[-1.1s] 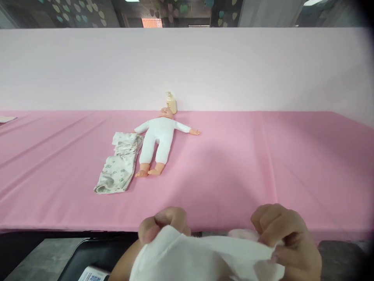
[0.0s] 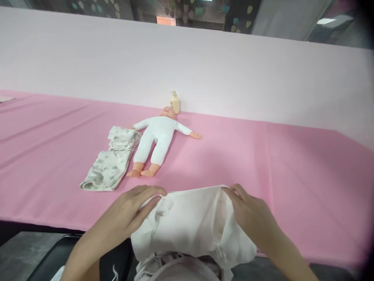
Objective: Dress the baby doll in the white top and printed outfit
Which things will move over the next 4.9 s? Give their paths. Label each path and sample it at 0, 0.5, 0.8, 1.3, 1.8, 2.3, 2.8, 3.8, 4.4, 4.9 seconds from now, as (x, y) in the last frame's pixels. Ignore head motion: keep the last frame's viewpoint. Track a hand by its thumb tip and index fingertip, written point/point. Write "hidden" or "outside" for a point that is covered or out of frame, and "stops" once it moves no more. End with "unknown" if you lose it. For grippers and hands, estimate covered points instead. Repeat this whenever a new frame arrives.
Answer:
white baby top with green print: (193, 224) (198, 230) (199, 238) (199, 268) hidden hidden hidden outside outside hidden
left hand: (158, 201)/(166, 199) (178, 216)/(187, 208) (172, 227)/(189, 216) (163, 240)/(164, 243) unknown
right hand: (245, 202)/(226, 193) (226, 203)/(218, 199) (223, 203)/(212, 194) (229, 217)/(227, 219) unknown

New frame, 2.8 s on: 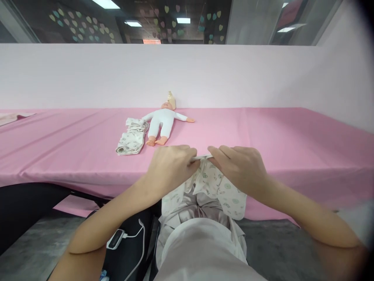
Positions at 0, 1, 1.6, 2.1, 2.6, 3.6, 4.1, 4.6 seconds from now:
white baby top with green print: (207, 185) (201, 190) (183, 187) (192, 187) (152, 212) (182, 197) (199, 194) (198, 180)
left hand: (194, 158)/(184, 166) (201, 186)/(200, 177) (176, 172)/(177, 169) (161, 164)/(162, 165) (115, 169)/(138, 159) (166, 170)/(171, 162) (205, 226)/(212, 196) (193, 194)/(200, 182)
right hand: (217, 154)/(223, 165) (211, 186)/(210, 175) (205, 186)/(204, 190) (220, 173)/(211, 172) (189, 267)/(181, 271) (188, 204)/(184, 192) unknown

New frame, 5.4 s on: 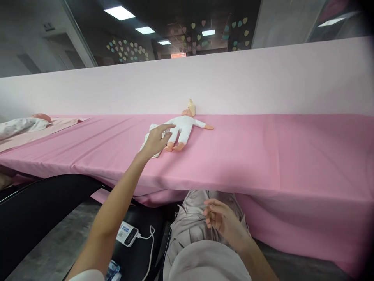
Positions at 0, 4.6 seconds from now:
white baby top with green print: (155, 140) (163, 126)
left hand: (170, 135)/(176, 128) (178, 100)/(177, 91)
right hand: (210, 208)/(206, 206) (216, 147)/(213, 147)

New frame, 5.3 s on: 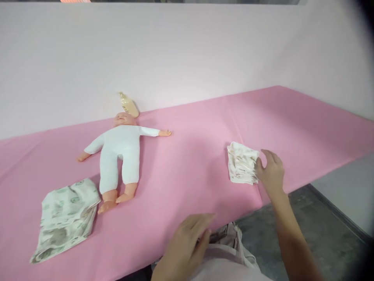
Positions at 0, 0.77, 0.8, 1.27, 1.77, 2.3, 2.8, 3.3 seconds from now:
white baby top with yellow print: (243, 162) (195, 163) (187, 166) (143, 150) (157, 141) (181, 145) (200, 176) (170, 175)
folded baby pants with pastel print: (242, 175) (245, 164) stops
left hand: (207, 235)/(217, 220) (154, 191)/(153, 165) (152, 186)/(149, 157) (120, 128)/(129, 134) (135, 134)/(130, 126) (103, 150)/(108, 141) (100, 181)/(114, 180) (137, 151)/(137, 157)
right hand: (256, 159)/(259, 151) (198, 130)/(196, 118) (188, 133)/(186, 121) (180, 136)/(165, 127) (195, 120)/(192, 116) (224, 120)/(226, 115) unknown

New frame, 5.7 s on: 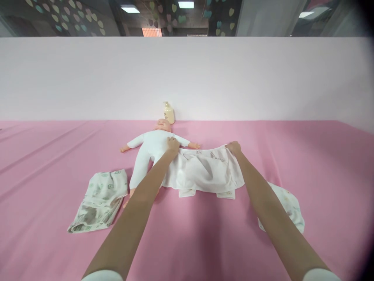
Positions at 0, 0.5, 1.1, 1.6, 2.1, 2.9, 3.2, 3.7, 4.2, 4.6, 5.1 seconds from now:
baby doll with white body: (154, 147) (152, 142) (140, 139) (202, 168) (201, 168) (194, 168) (201, 173) (200, 169) (198, 169) (199, 168) (205, 168)
white baby top with yellow print: (203, 169) (175, 173) (175, 173) (175, 173) (175, 173) (175, 173) (182, 177) (180, 178) (177, 176) stops
right hand: (227, 148)/(227, 148) (186, 141)/(188, 143) (168, 133)/(169, 132) (216, 164)/(215, 160) (215, 168)/(215, 165) (179, 154)/(178, 147) (188, 146)/(186, 138) (190, 150)/(185, 140) (183, 154)/(175, 142) (181, 153)/(177, 143) (184, 155)/(181, 144)

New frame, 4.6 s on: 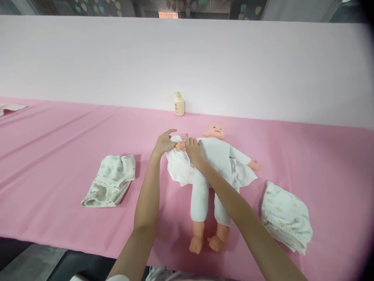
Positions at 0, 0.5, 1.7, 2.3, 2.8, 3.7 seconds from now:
baby doll with white body: (213, 161) (215, 162) (216, 162) (213, 161) (209, 162) (205, 168)
left hand: (175, 144)/(177, 131) (181, 145)/(184, 131) (185, 145)/(187, 136) (183, 147)/(182, 148) (190, 143)/(188, 144) (185, 142)/(184, 144)
right hand: (189, 145)/(185, 135) (192, 148)/(190, 137) (196, 147)/(193, 142) (218, 140)/(224, 144) (221, 139)/(223, 145) (212, 140)/(213, 145)

